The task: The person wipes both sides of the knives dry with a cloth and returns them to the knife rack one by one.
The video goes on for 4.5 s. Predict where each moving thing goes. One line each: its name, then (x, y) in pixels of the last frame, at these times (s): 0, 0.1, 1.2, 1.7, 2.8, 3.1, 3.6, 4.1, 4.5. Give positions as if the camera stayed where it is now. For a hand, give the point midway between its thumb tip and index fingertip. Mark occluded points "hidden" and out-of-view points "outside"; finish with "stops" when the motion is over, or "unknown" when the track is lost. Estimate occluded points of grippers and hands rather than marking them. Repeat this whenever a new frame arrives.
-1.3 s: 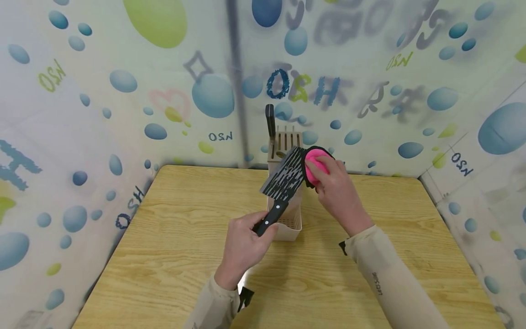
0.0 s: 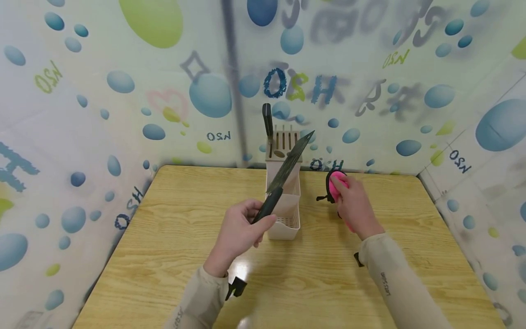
black-handled cleaver: (283, 177) (283, 176) (282, 155) (281, 151) (283, 146) (285, 143) (286, 143) (287, 140) (292, 135)
pink cloth with black trim: (337, 186) (336, 189) (346, 214) stops
left hand: (269, 216) (269, 215) (270, 189) (269, 178) (274, 161) (276, 154) (282, 148) (277, 143) (275, 137)
right hand: (332, 185) (332, 189) (306, 190) (289, 190) (292, 192) stops

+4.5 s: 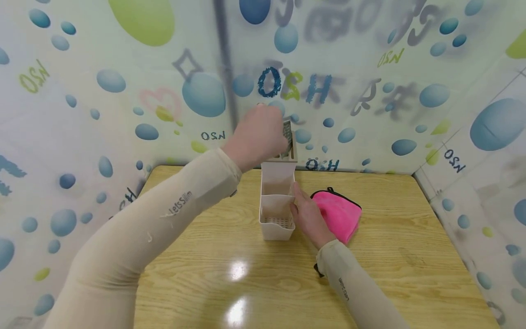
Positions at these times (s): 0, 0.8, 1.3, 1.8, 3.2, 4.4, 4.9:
black-handled cleaver: (285, 135) (286, 120) (287, 116) (288, 116) (293, 120) (293, 130) (293, 132)
left hand: (268, 138) (285, 115) (286, 111) (288, 110) (294, 113) (294, 124) (293, 127)

